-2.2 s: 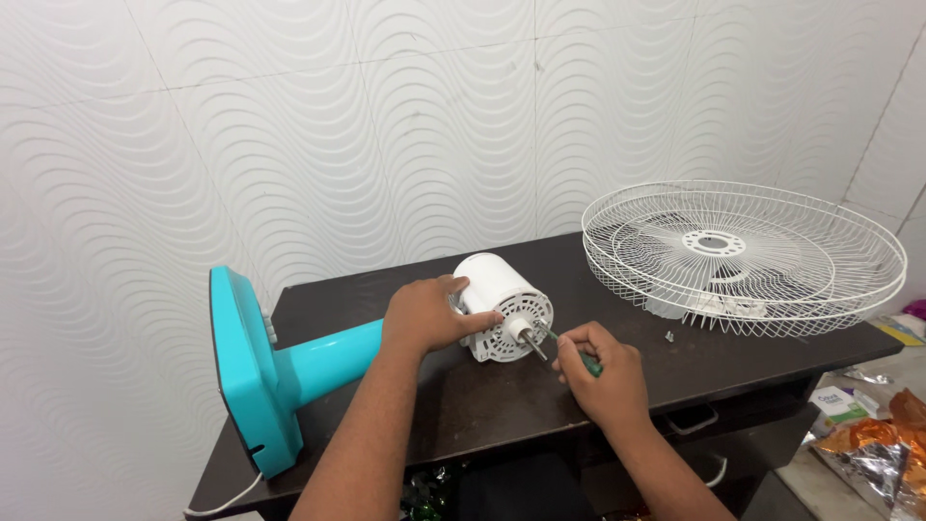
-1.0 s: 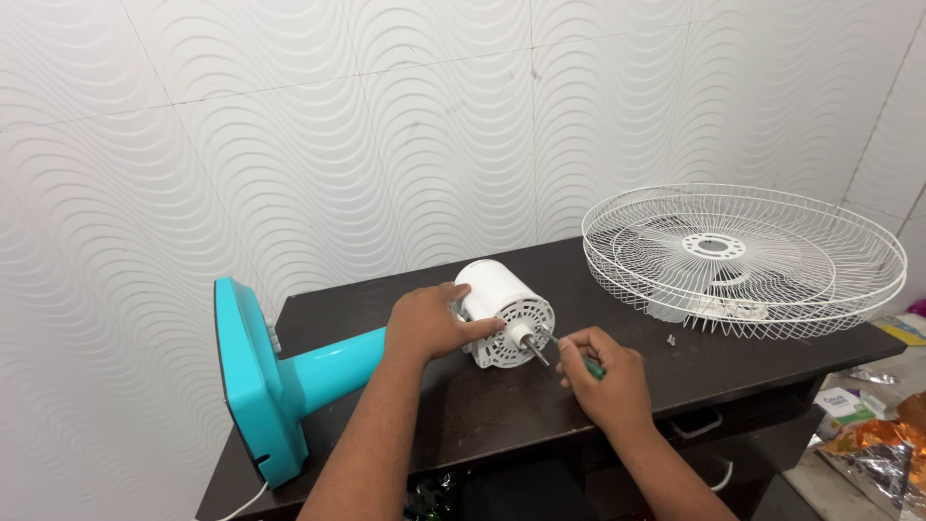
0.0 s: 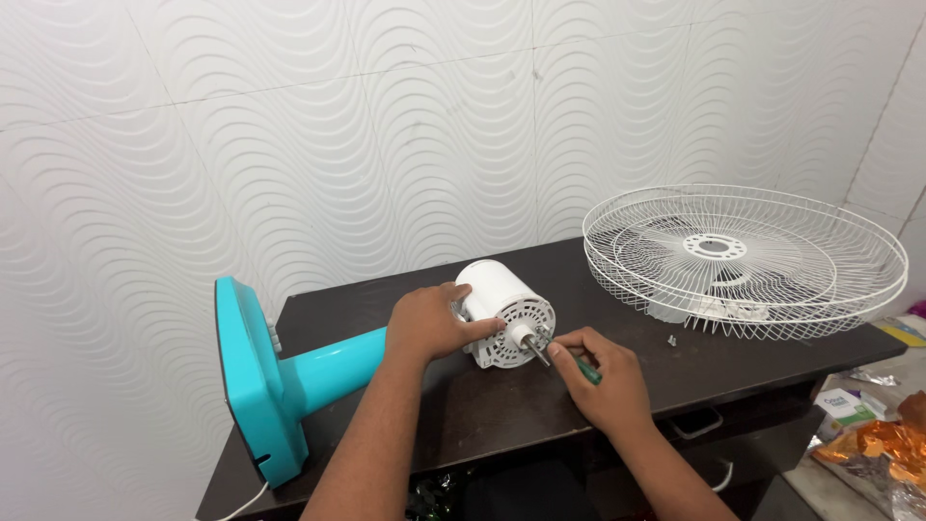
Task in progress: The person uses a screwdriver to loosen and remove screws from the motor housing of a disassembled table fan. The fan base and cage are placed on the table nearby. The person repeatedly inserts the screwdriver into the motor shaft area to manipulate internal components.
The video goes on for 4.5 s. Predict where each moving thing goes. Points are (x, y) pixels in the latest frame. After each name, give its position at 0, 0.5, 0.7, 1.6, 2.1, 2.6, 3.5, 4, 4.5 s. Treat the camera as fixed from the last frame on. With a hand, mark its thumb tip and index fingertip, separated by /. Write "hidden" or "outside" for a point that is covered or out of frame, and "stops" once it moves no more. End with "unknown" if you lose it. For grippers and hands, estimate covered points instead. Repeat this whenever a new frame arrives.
green-handled screwdriver: (574, 360) (573, 360) (575, 361) (570, 361) (589, 337) (563, 330) hidden hidden hidden
right hand: (553, 350)/(556, 350) (556, 356)/(557, 346) (555, 349)/(556, 347) (558, 359)/(553, 350) (576, 322)/(578, 353) (544, 333)/(573, 356) (538, 338)/(546, 328) stops

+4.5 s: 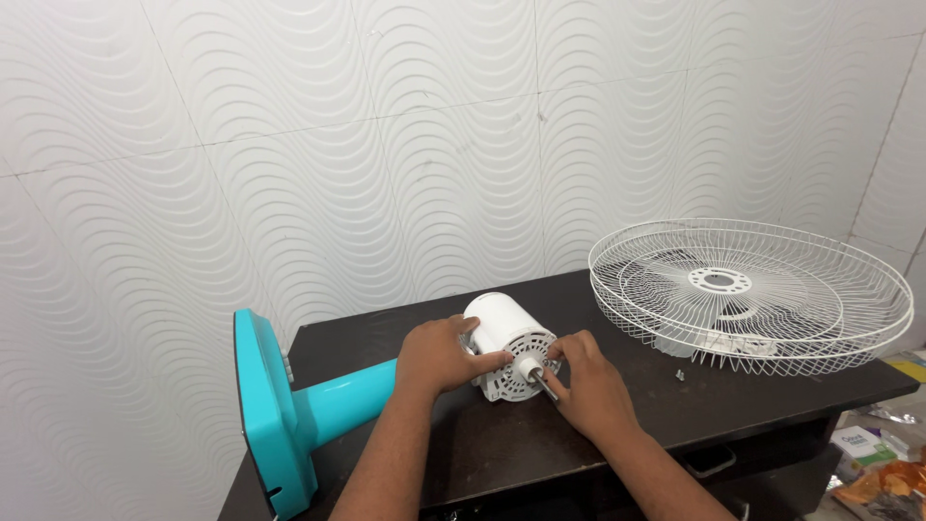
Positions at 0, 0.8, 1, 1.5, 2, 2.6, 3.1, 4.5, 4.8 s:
small metal screw: hidden hidden hidden hidden hidden hidden (645, 363) (680, 391) (682, 386)
right hand: (543, 372)/(554, 357) (543, 370)/(557, 359) (542, 370)/(557, 359) (544, 368)/(557, 360) (547, 364)/(559, 355) (579, 357)/(589, 362) (642, 357)/(643, 349) (661, 425)/(669, 407) (659, 418)/(668, 397)

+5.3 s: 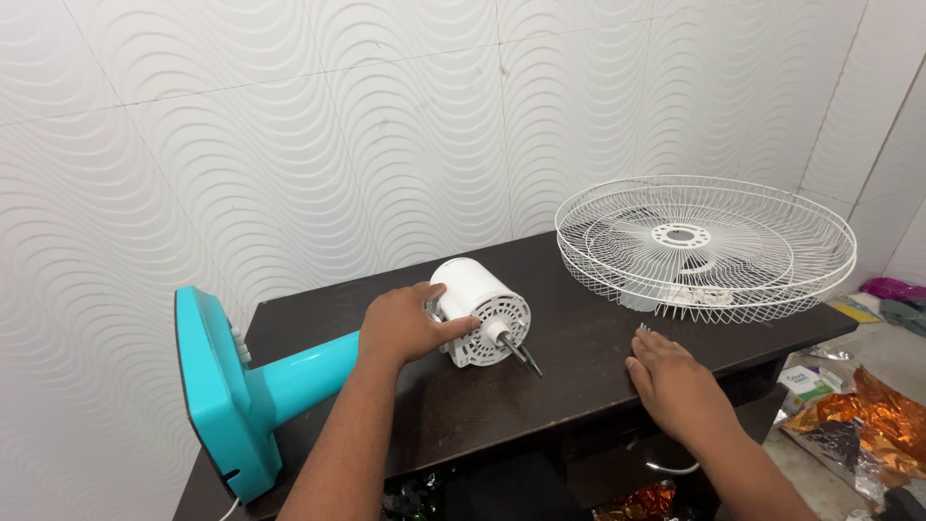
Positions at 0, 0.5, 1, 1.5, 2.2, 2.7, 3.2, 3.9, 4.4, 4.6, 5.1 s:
green-handled screwdriver: (530, 359) (530, 359) (530, 359) (530, 359) (559, 349) (574, 320) (546, 336) (517, 347) (504, 363) stops
left hand: (477, 328)/(436, 289) (477, 329)/(436, 289) (477, 329)/(437, 291) (478, 330)/(435, 291) (476, 331)/(437, 292) (478, 329)/(436, 290) (475, 325)/(435, 290) (464, 339)/(440, 310) (463, 343)/(433, 308) (466, 354)/(431, 306) (455, 359)/(434, 304)
right hand: (633, 362)/(637, 340) (636, 368)/(640, 344) (635, 361)/(636, 341) (539, 372)/(558, 357) (587, 339)/(581, 345) (604, 311)/(590, 320) (556, 325)/(536, 326) (533, 346)/(531, 349) (523, 367)/(519, 381) (523, 361)/(514, 378) (525, 356)/(517, 374)

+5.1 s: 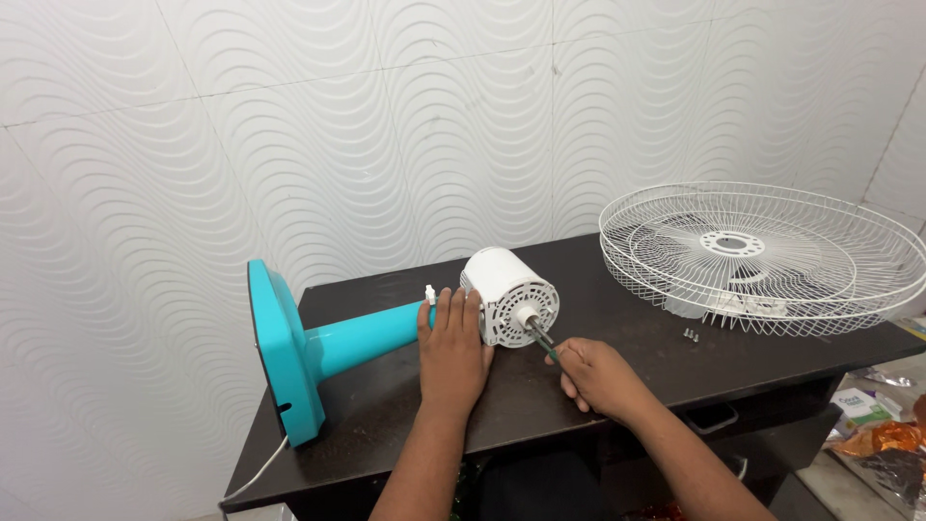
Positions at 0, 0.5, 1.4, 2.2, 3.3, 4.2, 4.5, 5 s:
right hand: (560, 349)/(550, 367) (557, 350)/(548, 367) (553, 355)/(560, 354) (553, 358)/(562, 352) (548, 350)/(563, 362) (545, 355)/(554, 349) (542, 360)/(552, 366) (550, 347)/(562, 372)

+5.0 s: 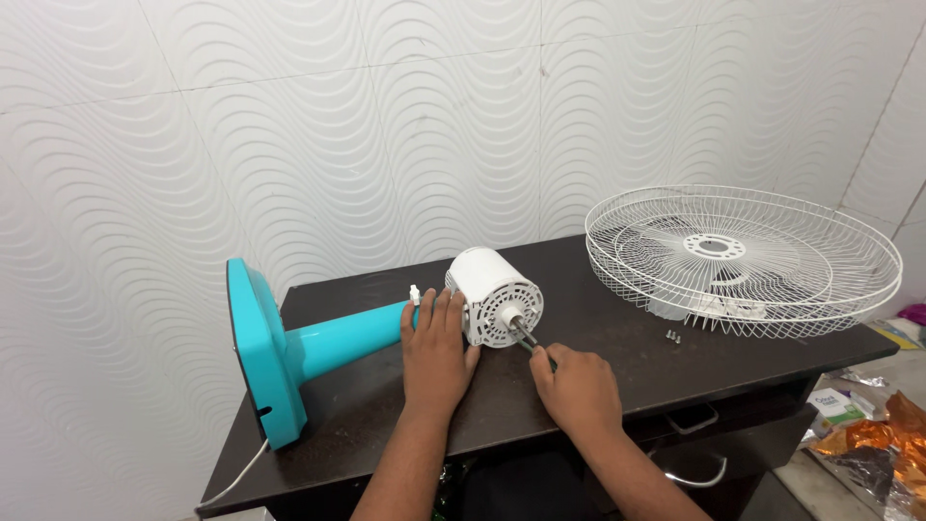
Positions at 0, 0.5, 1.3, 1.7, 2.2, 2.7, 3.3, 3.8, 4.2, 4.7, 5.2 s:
right hand: (537, 349)/(549, 373) (537, 348)/(548, 370) (532, 353)/(543, 358) (535, 350)/(548, 352) (535, 348)/(547, 355) (535, 347)/(546, 350) (532, 351)/(544, 352) (531, 353)/(544, 348) stops

